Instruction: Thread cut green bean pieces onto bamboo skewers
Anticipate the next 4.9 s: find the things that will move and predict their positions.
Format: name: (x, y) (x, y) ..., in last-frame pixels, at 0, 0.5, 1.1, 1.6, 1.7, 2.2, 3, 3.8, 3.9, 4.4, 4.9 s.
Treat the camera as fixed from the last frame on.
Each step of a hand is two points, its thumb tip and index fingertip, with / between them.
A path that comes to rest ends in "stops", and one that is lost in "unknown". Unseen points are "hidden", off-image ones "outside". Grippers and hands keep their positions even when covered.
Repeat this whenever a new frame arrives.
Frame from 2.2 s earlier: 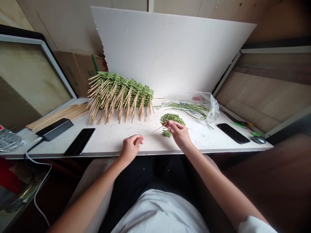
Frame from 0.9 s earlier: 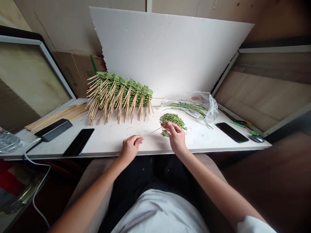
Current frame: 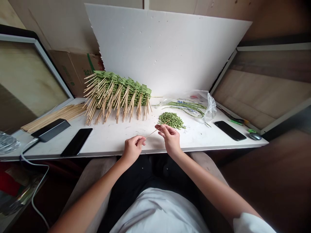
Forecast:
green bean piece: (158, 127) (155, 128) (154, 128) (164, 123) (164, 123) (166, 122) (165, 122) (162, 125) (162, 125) (162, 124) (164, 124)
left hand: (144, 138)/(145, 141) (147, 138)/(147, 143) (146, 137)/(146, 140) (145, 139)/(145, 141) (144, 138)/(144, 141) (144, 138)/(143, 141) (142, 138)/(143, 141) (140, 138)/(142, 141) (140, 138)/(142, 141) (140, 136)/(141, 138) (131, 133)/(132, 132)
right hand: (162, 125)/(160, 126) (158, 129)/(156, 129) (158, 129)/(156, 126) (168, 122)/(166, 121) (169, 121)/(167, 120) (170, 121)/(170, 118) (169, 120)/(169, 118) (167, 122)/(165, 122) (166, 122)/(164, 123) (167, 121)/(165, 121) (169, 120)/(166, 122)

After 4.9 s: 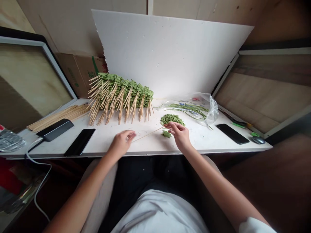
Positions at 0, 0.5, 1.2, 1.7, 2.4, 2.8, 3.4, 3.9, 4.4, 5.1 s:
bamboo skewer: (148, 134) (146, 137) (145, 138) (145, 138) (146, 136) (147, 135) (149, 137) (149, 137) (148, 135) (149, 127)
green bean piece: (166, 126) (165, 127) (165, 128) (164, 128) (165, 127) (164, 127) (160, 129) (157, 129) (157, 130) hidden
left hand: (133, 134)/(134, 133) (92, 138)/(79, 136) (79, 143)/(76, 139) unknown
right hand: (171, 122)/(168, 123) (169, 123)/(167, 124) (169, 123)/(168, 125) (168, 124)/(167, 125) (169, 123)/(168, 123) (169, 123)/(168, 124) (164, 127)/(162, 128) (157, 133)/(156, 134) (160, 131)/(159, 127) (152, 153)/(150, 154)

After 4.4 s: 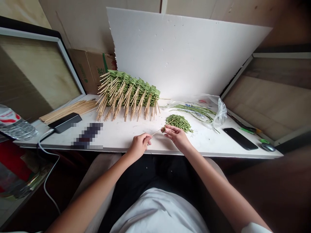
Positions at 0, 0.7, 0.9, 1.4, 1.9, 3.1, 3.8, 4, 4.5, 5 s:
bamboo skewer: (154, 134) (155, 127) (155, 127) (154, 129) (155, 128) (156, 131) stops
green bean piece: (163, 129) hidden hidden hidden (156, 155) (170, 123) (172, 123) (172, 123) (171, 123) (170, 125)
right hand: (167, 130)/(166, 126) (158, 152)/(156, 153) (162, 175)/(162, 179) (160, 168)/(159, 171) (161, 152)/(158, 152) (175, 121)/(174, 120) (175, 122)/(175, 121) (175, 123)/(174, 122) stops

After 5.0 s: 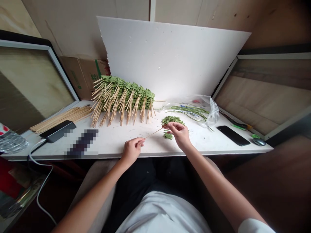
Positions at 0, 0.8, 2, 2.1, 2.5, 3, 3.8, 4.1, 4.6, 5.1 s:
green bean piece: (165, 126) (158, 130) (166, 126) (166, 126) (166, 125) (166, 126) (165, 126) (165, 127) (164, 128) (160, 127)
right hand: (169, 124)/(167, 125) (160, 130)/(158, 132) (170, 125)/(169, 124) (170, 125)/(169, 124) (169, 125)/(169, 123) (169, 126)/(170, 125) (170, 124)/(168, 125) (169, 125)/(167, 126) (168, 126)/(166, 127) (162, 130)/(160, 131)

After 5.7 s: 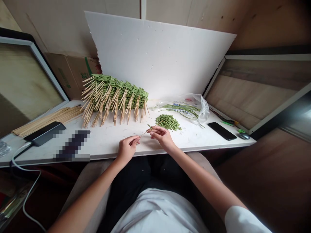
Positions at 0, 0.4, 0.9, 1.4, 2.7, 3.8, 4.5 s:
green bean piece: hidden hidden (162, 131) (164, 123) (160, 125) (158, 127) (158, 126)
right hand: (151, 133)/(152, 128) (163, 128)/(160, 127) (161, 132)/(161, 131) (166, 121)/(164, 121) (164, 121)/(161, 124) stops

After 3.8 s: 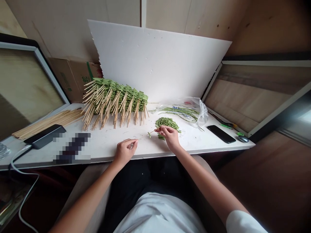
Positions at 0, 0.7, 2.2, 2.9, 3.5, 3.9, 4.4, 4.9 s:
green bean piece: (157, 130) (157, 128) (156, 131) (154, 131) (161, 127) (164, 130) (160, 126) (158, 128)
right hand: (162, 126)/(159, 128) (162, 125)/(158, 128) (160, 129)/(157, 130) (155, 131)/(155, 129) (164, 125)/(164, 124) (165, 123)/(166, 126) (164, 123)/(164, 124) (163, 125)/(161, 125)

